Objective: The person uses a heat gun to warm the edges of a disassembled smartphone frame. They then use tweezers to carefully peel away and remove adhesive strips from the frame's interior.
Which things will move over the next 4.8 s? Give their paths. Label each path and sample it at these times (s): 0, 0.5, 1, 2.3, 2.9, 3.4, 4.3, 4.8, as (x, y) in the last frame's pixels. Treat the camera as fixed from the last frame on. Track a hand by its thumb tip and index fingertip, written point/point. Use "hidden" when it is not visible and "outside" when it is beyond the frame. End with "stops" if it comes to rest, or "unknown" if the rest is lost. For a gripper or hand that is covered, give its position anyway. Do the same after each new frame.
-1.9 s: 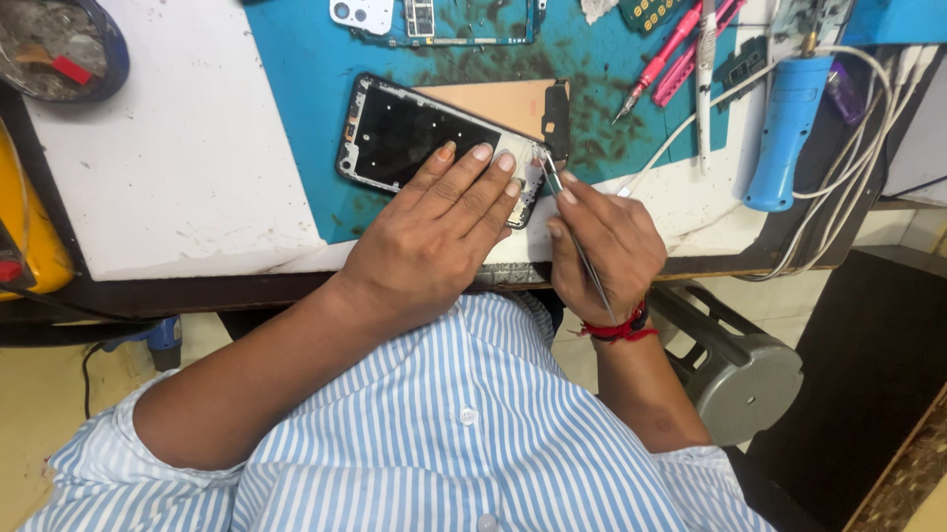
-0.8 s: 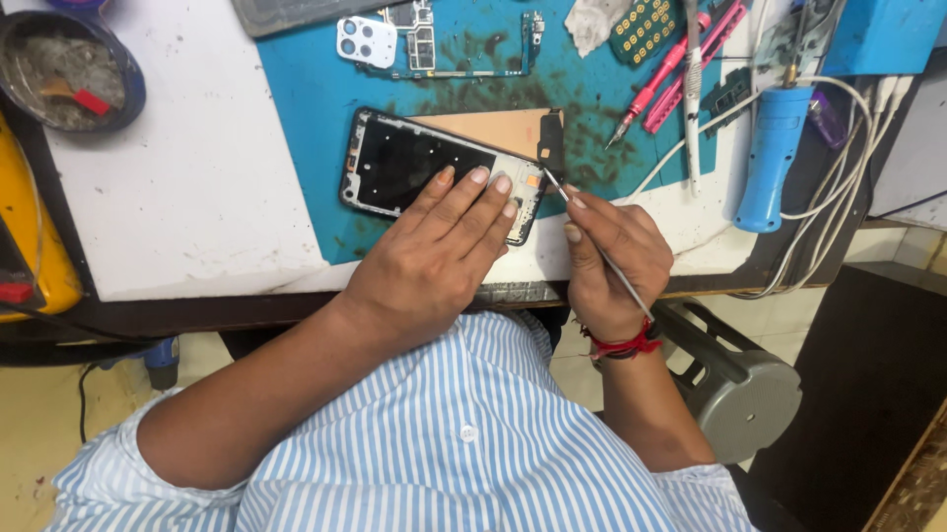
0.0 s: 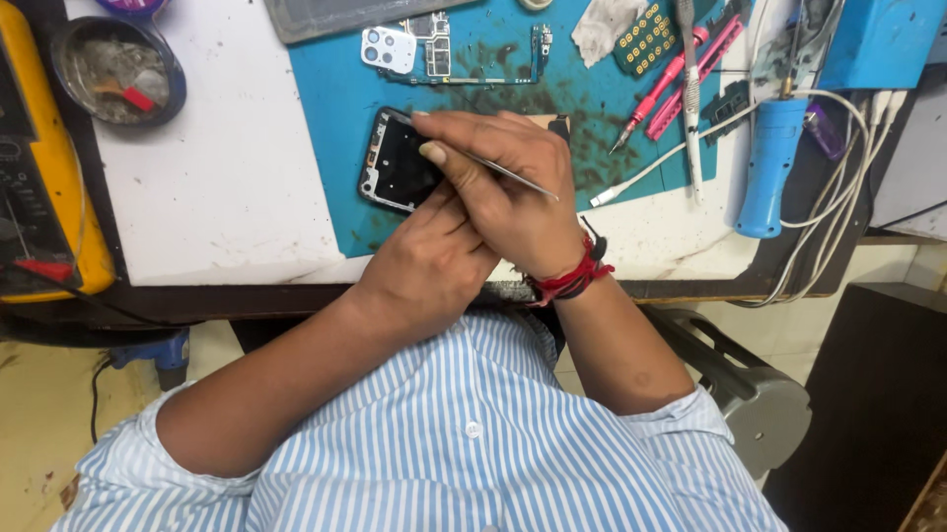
smartphone frame: (429, 168) (459, 177) (465, 186) (456, 181) (445, 167) (427, 162) (422, 160) (405, 156)
metal tweezers: (488, 163) (607, 277) (694, 250) hidden (681, 135) stops
crumpled white cleaning cloth: (607, 28) (607, 28) (607, 28) hidden (521, 215) (505, 163) (434, 125) (393, 113)
left hand: (491, 254)/(500, 224) (504, 286)/(512, 242) (512, 364)/(480, 314) (516, 287)/(494, 242) (506, 272)/(490, 210) (492, 251)/(482, 202) (485, 233)/(483, 202) (468, 236)/(477, 208)
right hand: (435, 156)/(423, 122) (562, 277)/(555, 245) (693, 238)/(674, 211) (626, 31)/(651, 33) (523, 228)/(531, 214) (513, 154)/(518, 152) (444, 124)/(459, 119) (402, 111)/(413, 103)

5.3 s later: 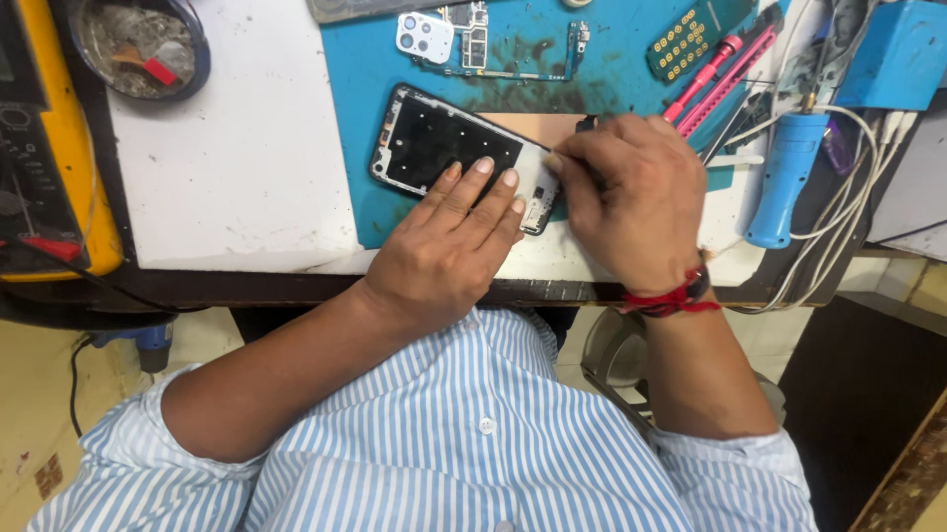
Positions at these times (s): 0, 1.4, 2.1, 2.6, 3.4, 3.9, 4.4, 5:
smartphone frame: (465, 160) (472, 161) (474, 163) (477, 170) (528, 208) (497, 188) (504, 195) (449, 168)
crumpled white cleaning cloth: (550, 160) (566, 173) (549, 223) (524, 271) (565, 264) (591, 252) (606, 220) (445, 130)
left hand: (502, 234)/(513, 198) (517, 235)/(519, 200) (502, 234)/(519, 195) (502, 242)/(522, 200) (529, 224)/(513, 175) (478, 211)/(480, 190) (465, 310)/(470, 278) (504, 250)/(514, 225)
right hand: (559, 158)/(567, 155) (568, 168)/(584, 174) (552, 217)/(563, 226) (542, 265)/(548, 268) (574, 268)/(574, 268) (601, 257)/(604, 248) (605, 229)/(618, 212) (458, 133)/(466, 123)

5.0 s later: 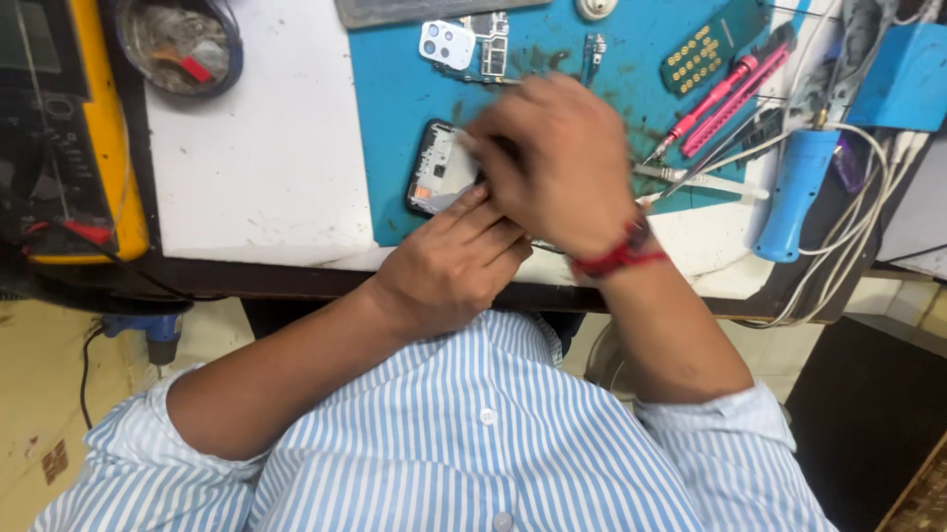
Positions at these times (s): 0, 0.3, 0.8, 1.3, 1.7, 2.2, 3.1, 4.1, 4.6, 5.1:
smartphone frame: (462, 174) (485, 173) (474, 171) (435, 184) (418, 188) (453, 171) (496, 179) (449, 178) (452, 174) (442, 181)
crumpled white cleaning cloth: (460, 137) (528, 158) (498, 142) (490, 141) (483, 140) (475, 139) (561, 171) (434, 132) (443, 133) (430, 135)
right hand: (473, 141)/(481, 131) (531, 153)/(542, 149) (502, 144)/(516, 139) (441, 156)/(435, 148) (438, 164)/(426, 153) (487, 139)/(500, 141) (567, 170)/(582, 164) (447, 134)/(462, 130) (452, 135)/(462, 124) (445, 146)/(440, 139)

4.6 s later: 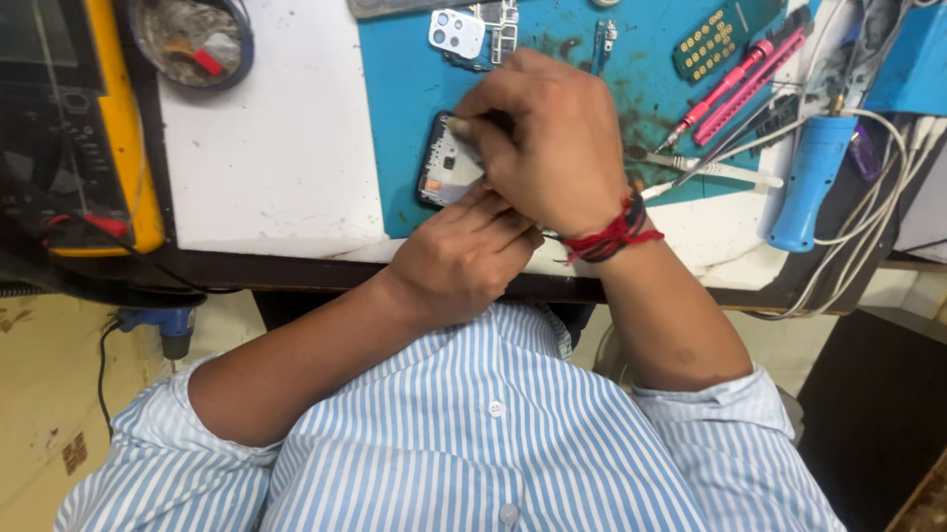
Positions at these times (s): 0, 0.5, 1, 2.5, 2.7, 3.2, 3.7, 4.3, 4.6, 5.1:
smartphone frame: (462, 166) (451, 173) hidden (448, 172) (470, 166) (455, 165) (471, 166) (507, 176) (499, 175) (506, 176)
crumpled white cleaning cloth: (453, 124) (438, 124) hidden (443, 118) (493, 143) (461, 139) (486, 146) (570, 183) (511, 168) (595, 199)
right hand: (461, 126)/(472, 115) (454, 137)/(450, 130) (453, 173)/(443, 170) (457, 124)/(475, 120) (489, 128)/(508, 129) (468, 121)/(488, 119) (489, 129)/(504, 124) (573, 156)/(589, 152) (522, 144)/(540, 139) (602, 195)/(616, 200)

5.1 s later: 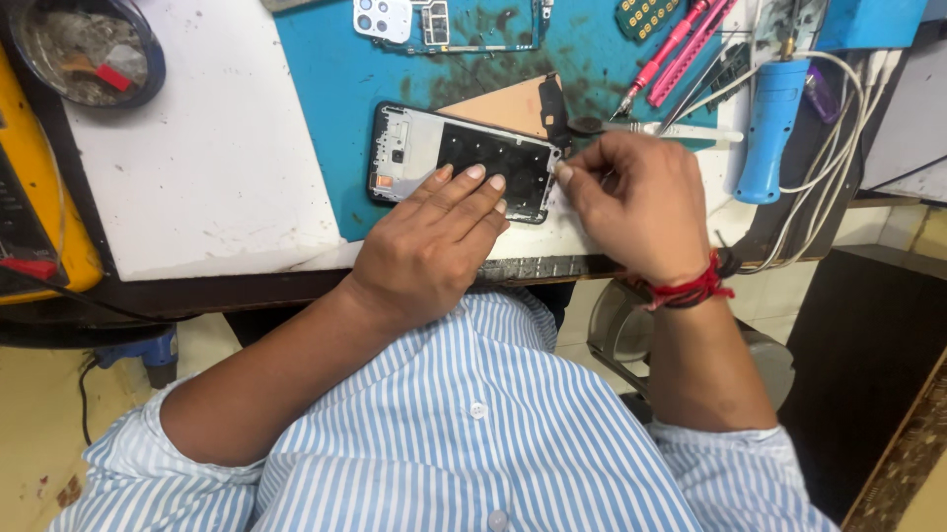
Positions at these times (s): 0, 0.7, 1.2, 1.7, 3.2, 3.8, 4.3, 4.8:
smartphone frame: (462, 160) (464, 160) (467, 163) (471, 166) (477, 176) (412, 150) (395, 145) (400, 145)
metal tweezers: (691, 92) (691, 92) (691, 92) (691, 92) (636, 170) (506, 123) (497, 159) (507, 118)
crumpled white cleaning cloth: (561, 173) (552, 192) (545, 182) (517, 248) outside stops
left hand: (495, 229)/(499, 207) (499, 226)/(501, 206) (500, 233)/(500, 209) (508, 231)/(500, 209) (509, 246)/(507, 224) (496, 223)/(498, 196) (489, 220)/(486, 192) (491, 219)/(486, 205)
right hand: (565, 168)/(580, 172) (555, 181)/(569, 192) (556, 187)/(562, 187) (530, 260)/(531, 254) (594, 137)/(600, 117) (433, 117)/(428, 89) (431, 143)/(422, 123) (429, 115)/(424, 95)

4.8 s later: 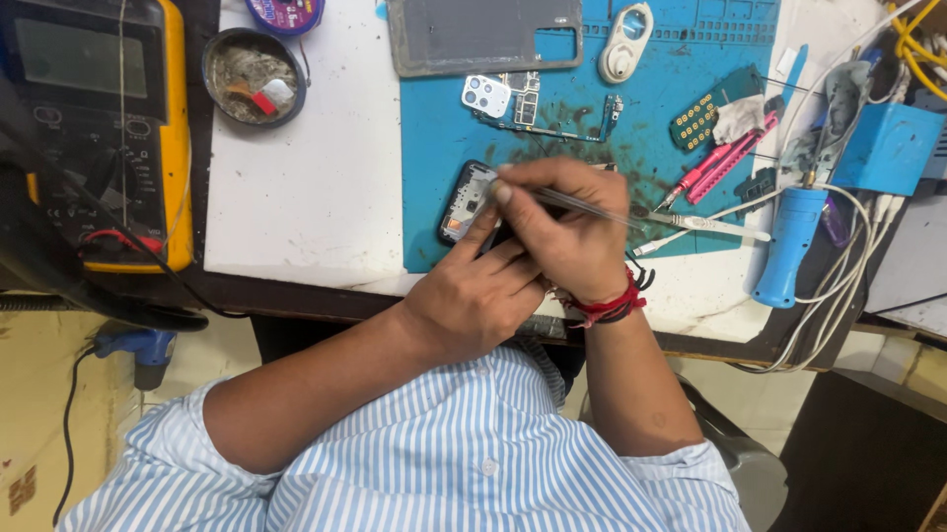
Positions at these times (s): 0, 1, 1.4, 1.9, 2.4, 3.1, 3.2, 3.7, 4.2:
smartphone frame: (473, 208) (474, 215) (476, 216) (498, 223) (523, 232) (532, 241) (536, 243) (551, 254) (531, 235)
metal tweezers: (570, 202) (568, 223) (566, 219) (576, 230) (648, 274) (722, 303) (732, 312) (723, 361) (666, 302)
left hand: (538, 287)/(534, 273) (534, 295)/(537, 274) (535, 293)/(541, 272) (537, 293)/(540, 272) (538, 296)/(544, 281) (540, 303)/(546, 288) (558, 311)/(560, 282) (563, 381)/(514, 348) (588, 332)/(597, 275)
right hand: (503, 189)/(503, 171) (505, 192)/(507, 179) (503, 198)/(505, 184) (529, 201)/(533, 185) (603, 236)/(612, 226) (677, 260)/(671, 258) (704, 277)/(694, 275) (685, 337)/(679, 323) (637, 272)/(644, 256)

